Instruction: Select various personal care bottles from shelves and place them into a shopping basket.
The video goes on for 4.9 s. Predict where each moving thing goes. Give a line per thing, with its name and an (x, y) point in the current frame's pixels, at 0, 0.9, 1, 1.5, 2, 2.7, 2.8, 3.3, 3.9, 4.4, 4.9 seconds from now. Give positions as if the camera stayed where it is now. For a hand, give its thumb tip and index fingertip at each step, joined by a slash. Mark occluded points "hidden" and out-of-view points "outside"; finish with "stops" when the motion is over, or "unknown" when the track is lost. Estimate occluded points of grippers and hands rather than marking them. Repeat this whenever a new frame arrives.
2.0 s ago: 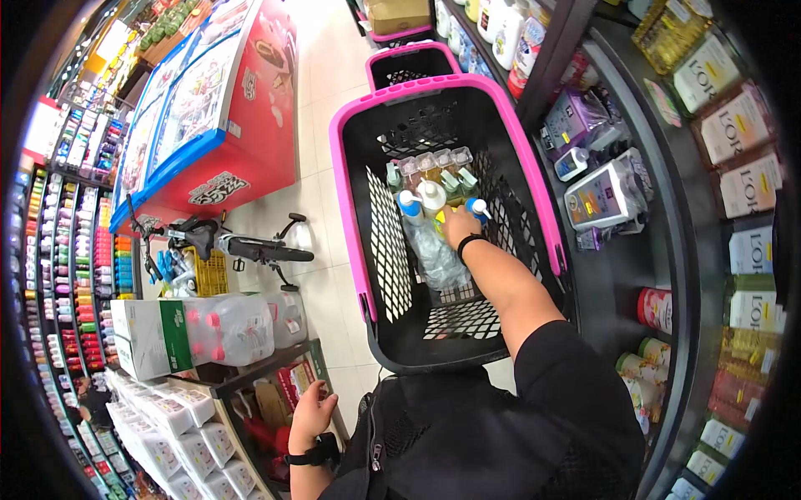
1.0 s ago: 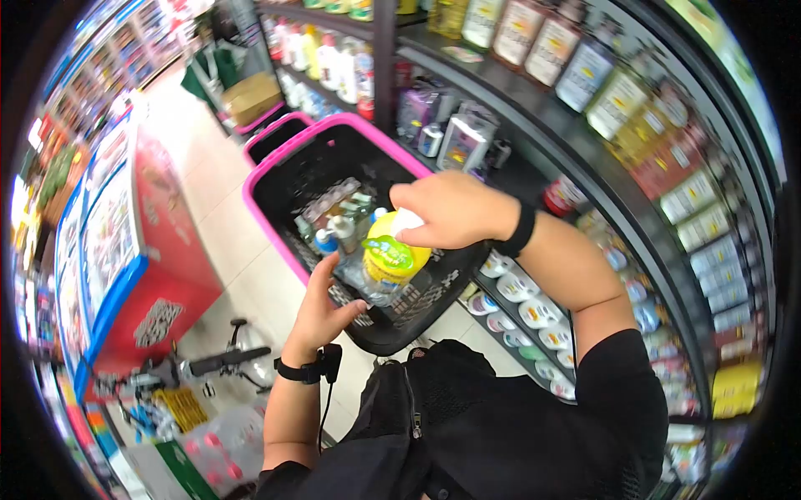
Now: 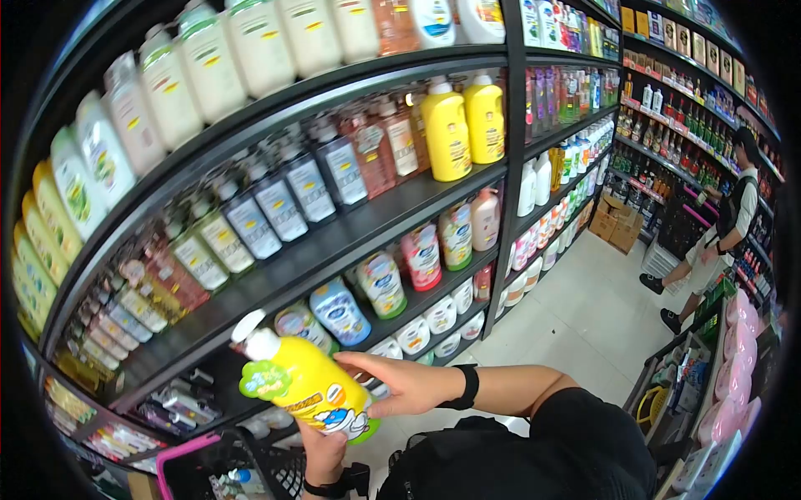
yellow pump bottle with duck label: (307, 382) (392, 173) (384, 168) (389, 160) (404, 148) stops
left hand: (347, 430)/(318, 377) (402, 208)/(375, 186) (399, 201)/(373, 181) (406, 194)/(382, 170) (420, 179)/(391, 160) (423, 187)/(387, 166) (420, 199)/(388, 172) (411, 479)/(402, 487) outside outside outside
right hand: (369, 414)/(337, 353) (407, 195)/(413, 158) (399, 194)/(406, 156) (402, 186)/(408, 148) (439, 200)/(435, 175) (437, 209)/(434, 193) (437, 209)/(434, 193) (427, 202)/(427, 194) (303, 473)/(285, 467) (218, 485)/(210, 481) (242, 483)/(238, 475)

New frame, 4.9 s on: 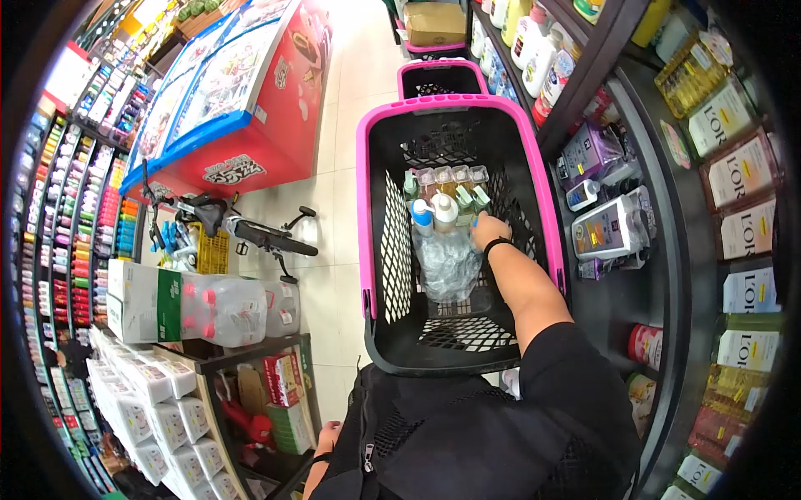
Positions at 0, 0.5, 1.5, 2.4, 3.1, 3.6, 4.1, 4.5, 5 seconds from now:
blue and white Doraemon bottle: (478, 229) (451, 261) outside hidden hidden hidden hidden hidden hidden
left hand: (345, 423)/(338, 424) (295, 328)/(294, 321) outside unknown
right hand: (474, 227)/(485, 223) (457, 255)/(475, 244) outside unknown

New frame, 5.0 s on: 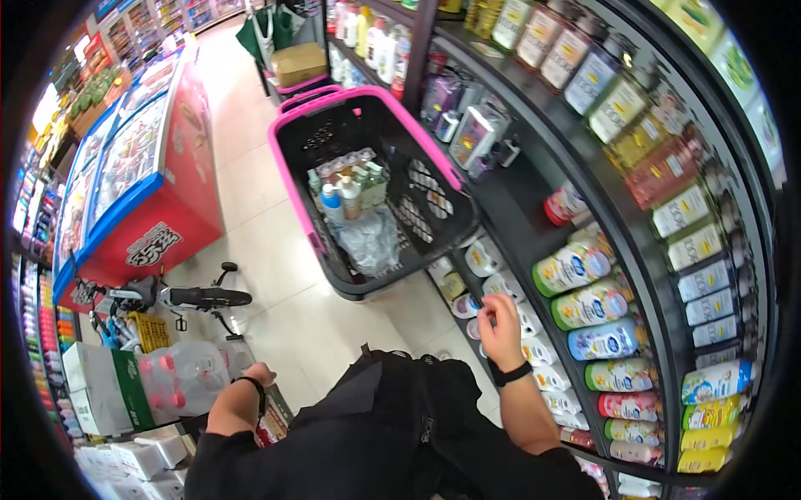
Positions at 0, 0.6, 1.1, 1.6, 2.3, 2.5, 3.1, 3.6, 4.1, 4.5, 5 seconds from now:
blue and white Doraemon bottle: (332, 204) (332, 204) (326, 200) (344, 206) (423, 326) (521, 332) (713, 356) (722, 337) (718, 337) (717, 339) (717, 344)
left hand: (273, 375)/(265, 374) (334, 396)/(332, 400) (393, 441)/(392, 449) (286, 345)/(277, 343) (379, 352)/(425, 303) (455, 353)/(490, 309) (699, 388)/(704, 348) (712, 367)/(717, 343) (703, 360)/(714, 331) (704, 358)/(713, 326) (685, 362)/(703, 327)
right hand: (482, 312)/(485, 300) (344, 189)/(338, 182) (329, 194)/(328, 189) (341, 196)/(342, 188) (470, 312)/(479, 284) (607, 333)/(635, 273) (692, 392)/(714, 368) (703, 362)/(724, 348) (679, 384)/(703, 383) (573, 429)/(582, 426) (463, 444)/(462, 444)

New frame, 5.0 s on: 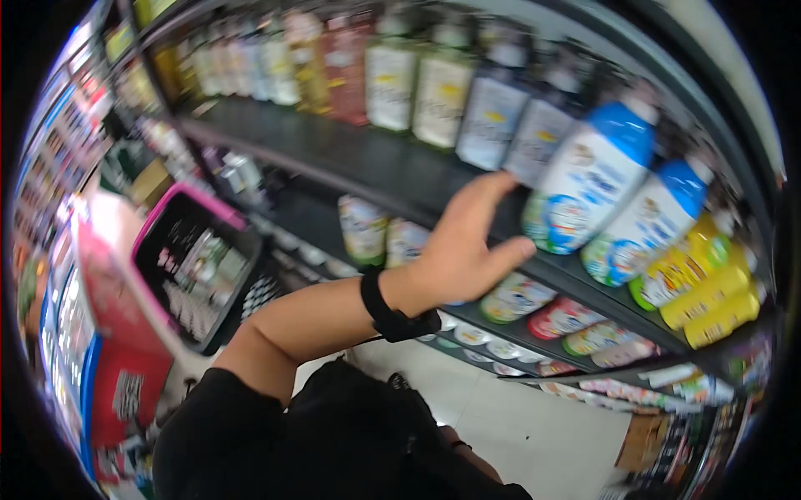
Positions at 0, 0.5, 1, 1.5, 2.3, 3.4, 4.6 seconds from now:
white and peach pump bottle: (212, 275) (212, 275) (212, 275) (210, 277) (198, 279) (256, 327) (425, 156)
left hand: (521, 247)/(509, 180) (218, 320)/(218, 311) (189, 335)/(185, 325) (191, 328)/(185, 316) (194, 325)/(184, 315) (246, 372)/(248, 323) (415, 229)/(422, 145)
right hand: (430, 435)/(432, 435) (421, 355)/(426, 352) (180, 258)/(182, 254) (194, 273)/(199, 262) (178, 261)/(181, 253) (234, 316)/(243, 292) (442, 157)/(504, 103)

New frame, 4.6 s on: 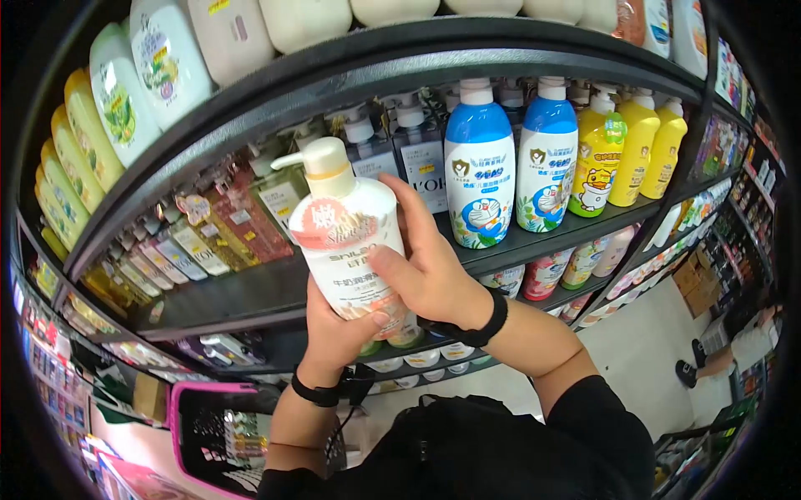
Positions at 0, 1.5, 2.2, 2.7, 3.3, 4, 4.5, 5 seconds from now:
white and peach pump bottle: (354, 250) (399, 191) (400, 192) (405, 186) (401, 190) (407, 195) stops
left hand: (386, 310)/(348, 248) (421, 236)/(393, 201) (386, 204)/(337, 166) (404, 158)/(387, 150) (302, 231)/(299, 223) outside outside (286, 496)/(274, 494)
right hand: (369, 258)/(381, 182) (424, 282)/(432, 237) (426, 288)/(424, 256) (429, 293)/(425, 265) (425, 295)/(420, 270) (270, 424)/(261, 418) (228, 449)/(224, 445) (244, 434)/(244, 427)

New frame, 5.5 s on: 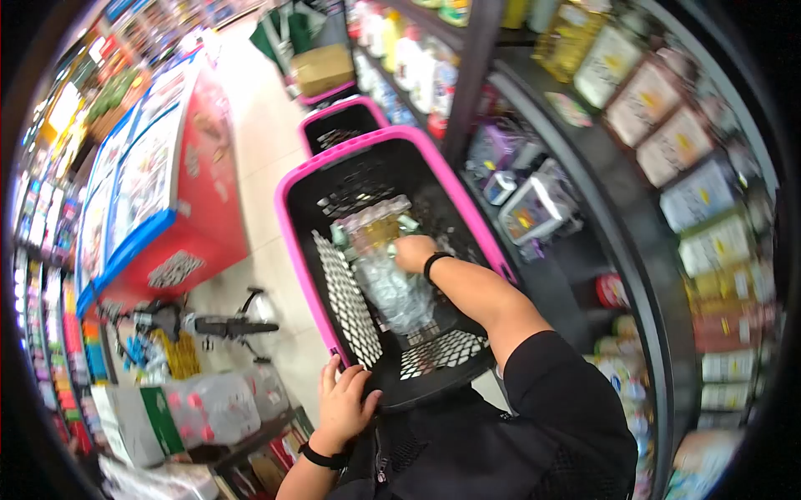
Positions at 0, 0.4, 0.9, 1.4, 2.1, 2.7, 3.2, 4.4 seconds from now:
green square L'Oreal pump bottle: (398, 259) (398, 383) (528, 459) (701, 452) (720, 419) (719, 412) (715, 420) (715, 420)
left hand: (377, 394)/(368, 375) (372, 370)/(364, 316) (504, 495)/(537, 425) (675, 479)/(702, 439) (704, 431)/(716, 402) (706, 429)/(721, 395) (691, 438)/(720, 402) (416, 233)/(417, 219)
right hand: (399, 257)/(403, 252) (408, 367)/(426, 343) outside/(622, 459) (662, 479)/(700, 450) (674, 455)/(705, 449) (661, 455)/(682, 447) (663, 444)/(677, 441) (506, 497)/outside

